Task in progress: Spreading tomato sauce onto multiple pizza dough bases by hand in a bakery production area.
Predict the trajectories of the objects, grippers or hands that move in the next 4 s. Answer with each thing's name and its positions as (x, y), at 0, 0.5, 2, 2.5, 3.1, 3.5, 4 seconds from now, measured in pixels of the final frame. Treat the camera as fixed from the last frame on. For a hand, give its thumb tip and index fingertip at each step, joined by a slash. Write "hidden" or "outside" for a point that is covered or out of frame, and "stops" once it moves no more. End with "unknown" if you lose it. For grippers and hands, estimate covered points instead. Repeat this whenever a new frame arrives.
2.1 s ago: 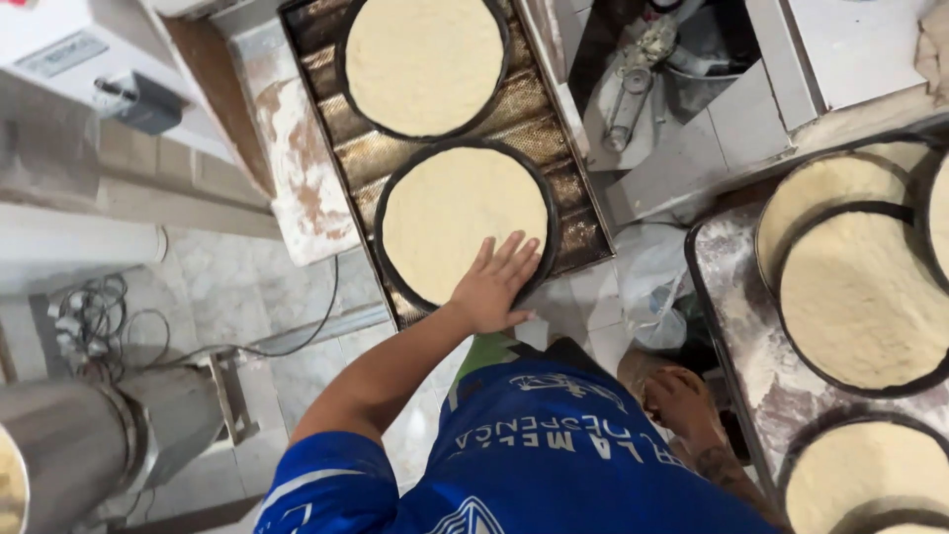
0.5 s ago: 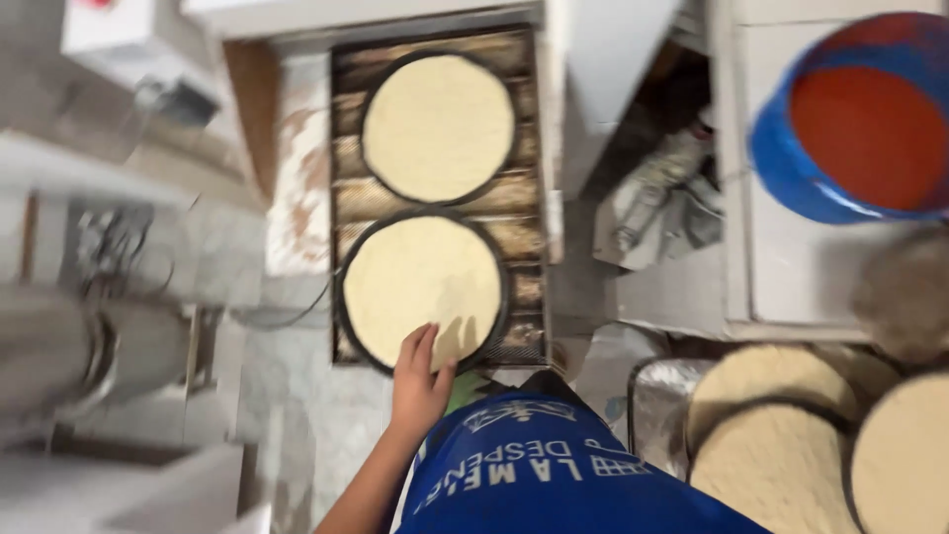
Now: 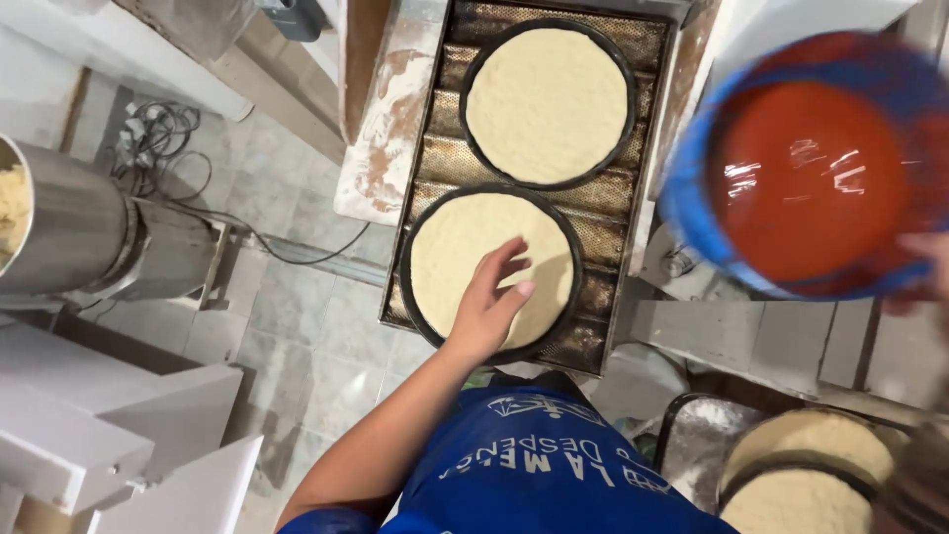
blue bowl of tomato sauce: (693, 204) (411, 195) (418, 143) (424, 126) (387, 156) (357, 172) (355, 190)
left hand: (526, 286)/(517, 240) (344, 186)/(345, 164) (348, 161)/(353, 150) (350, 145)/(360, 139) (313, 182)/(347, 171) (284, 191)/(314, 180) (276, 214)/(308, 199)

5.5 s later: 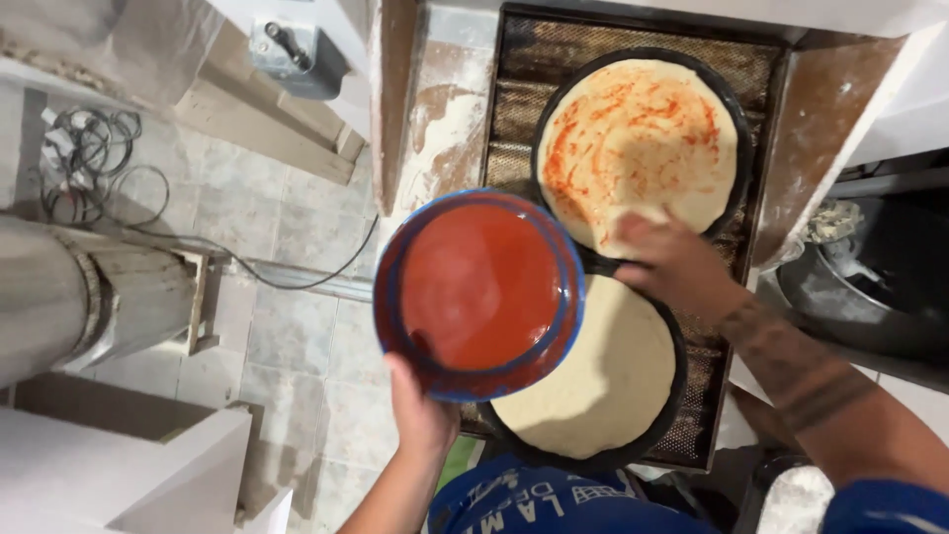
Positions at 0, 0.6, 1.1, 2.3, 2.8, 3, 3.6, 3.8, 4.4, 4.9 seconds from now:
blue bowl of tomato sauce: (479, 294) (544, 256) (517, 254) (462, 289) (453, 294) (444, 291) (454, 294) (461, 296) (447, 313) (448, 317)
left hand: (389, 351)/(418, 300) (457, 302)/(454, 266) (434, 302)/(437, 263) (372, 347)/(398, 301) (370, 361)/(391, 299) (367, 364)/(384, 300) (375, 365)/(389, 298) (380, 363)/(406, 296) (366, 384)/(385, 318) (362, 387)/(387, 318)
right hand: (618, 272)/(611, 234) (548, 282)/(560, 279) (642, 201)/(623, 213) (611, 261)/(624, 225) (655, 262)/(669, 224) (610, 284)/(623, 235) (643, 219)/(693, 177) (611, 253)/(657, 208) (635, 231)/(673, 184) (630, 183)/(681, 146)

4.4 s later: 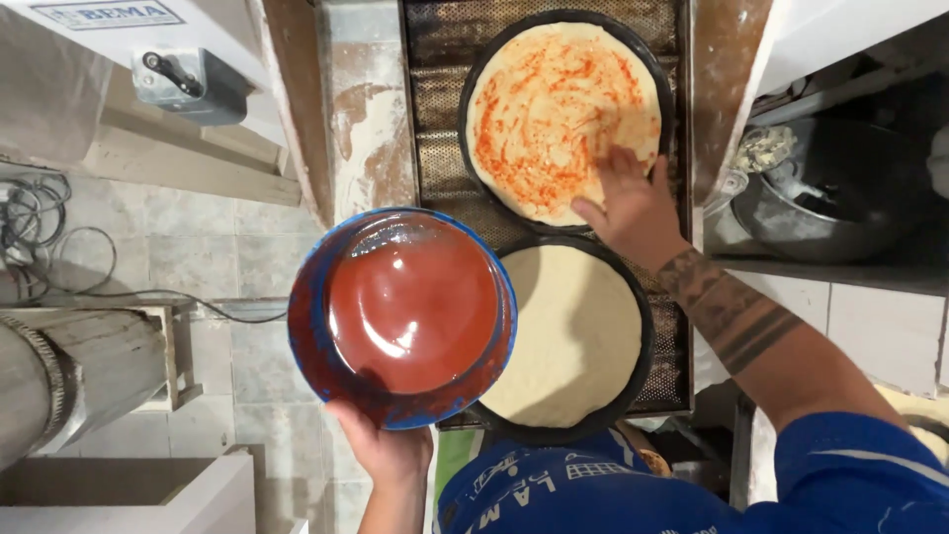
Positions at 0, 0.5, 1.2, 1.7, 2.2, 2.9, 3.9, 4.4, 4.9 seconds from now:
blue bowl of tomato sauce: (402, 317) (403, 320) (433, 312) (473, 311) (493, 316) (363, 336) (374, 466) (404, 441) (450, 422)
left hand: (329, 406)/(343, 336) (325, 410)/(343, 335) (345, 390)/(365, 333) (386, 365)/(373, 319) (405, 366)/(392, 315) (267, 407)/(288, 355) outside/(312, 498) outside/(340, 482) (366, 487)/(356, 434)
right hand: (575, 197)/(602, 144) (561, 151)/(603, 105) (556, 233)/(553, 203) (470, 314)/(481, 299) (511, 327)/(514, 342) (529, 365)/(558, 320) (500, 318)/(539, 268) (541, 390)/(540, 376) (456, 416)/(468, 403)

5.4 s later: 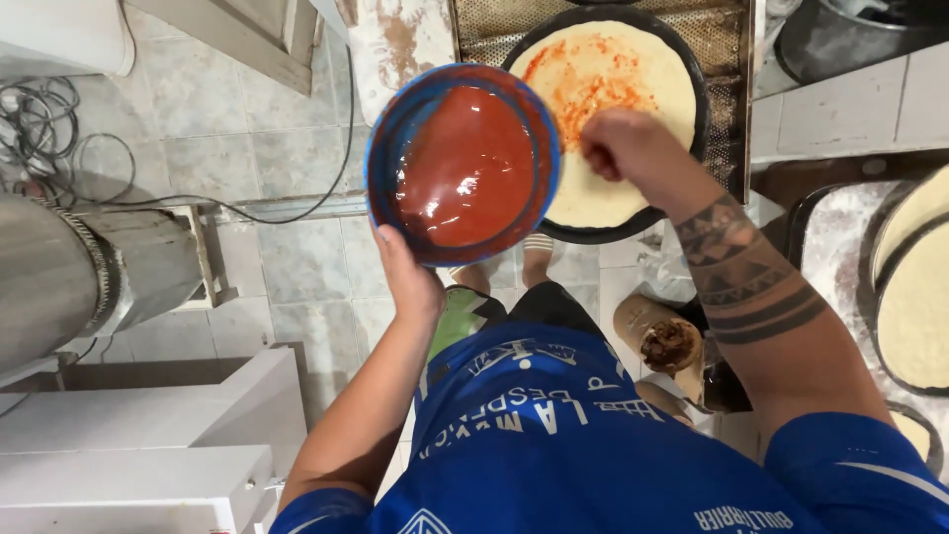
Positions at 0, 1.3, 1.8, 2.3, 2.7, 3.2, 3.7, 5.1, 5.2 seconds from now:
blue bowl of tomato sauce: (463, 165) (437, 285) (460, 299) (462, 292) (425, 237) (368, 169) (362, 148) (463, 306) (465, 315)
left hand: (377, 221)/(368, 190) (413, 394)/(399, 341) (446, 413)/(426, 361) (446, 397)/(427, 347) (377, 330)/(364, 275) (261, 229)/(289, 178) (250, 192)/(280, 146) (430, 410)/(416, 352) (440, 422)/(422, 364)
right hand: (585, 129)/(583, 151) (545, 224)/(514, 162) (543, 206)/(505, 163) (549, 176)/(539, 106) (576, 138)/(615, 75) (581, 125)/(639, 98) (569, 155)/(628, 131) (655, 261)/(619, 211) (639, 260)/(598, 209)

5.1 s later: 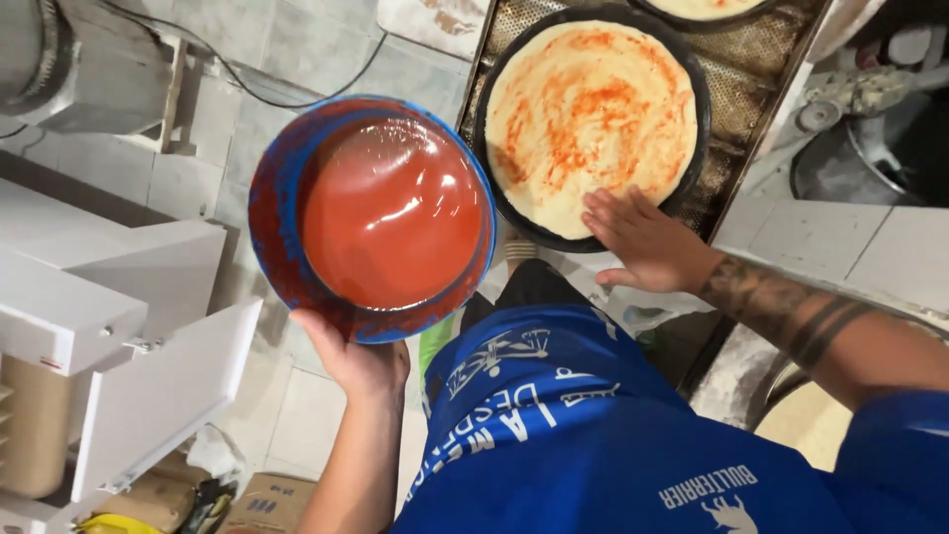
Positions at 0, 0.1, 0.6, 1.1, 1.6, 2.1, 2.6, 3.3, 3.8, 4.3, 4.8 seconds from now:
blue bowl of tomato sauce: (372, 220) (370, 230) (386, 239) (398, 225) (409, 227) (497, 207) (657, 323) outside outside outside outside
left hand: (285, 303)/(302, 243) (289, 319)/(304, 259) (303, 339)/(318, 281) (314, 322)/(331, 262) (320, 320)/(338, 259) (391, 252)/(418, 206) (584, 285)/(600, 269) (755, 501)/(754, 462) outside outside outside
right hand: (589, 280)/(576, 214) (575, 272)/(559, 205) (601, 285)/(565, 226) (615, 285)/(571, 223) (545, 258)/(523, 197) (740, 206)/(708, 183) (858, 490)/(840, 446) outside outside outside outside

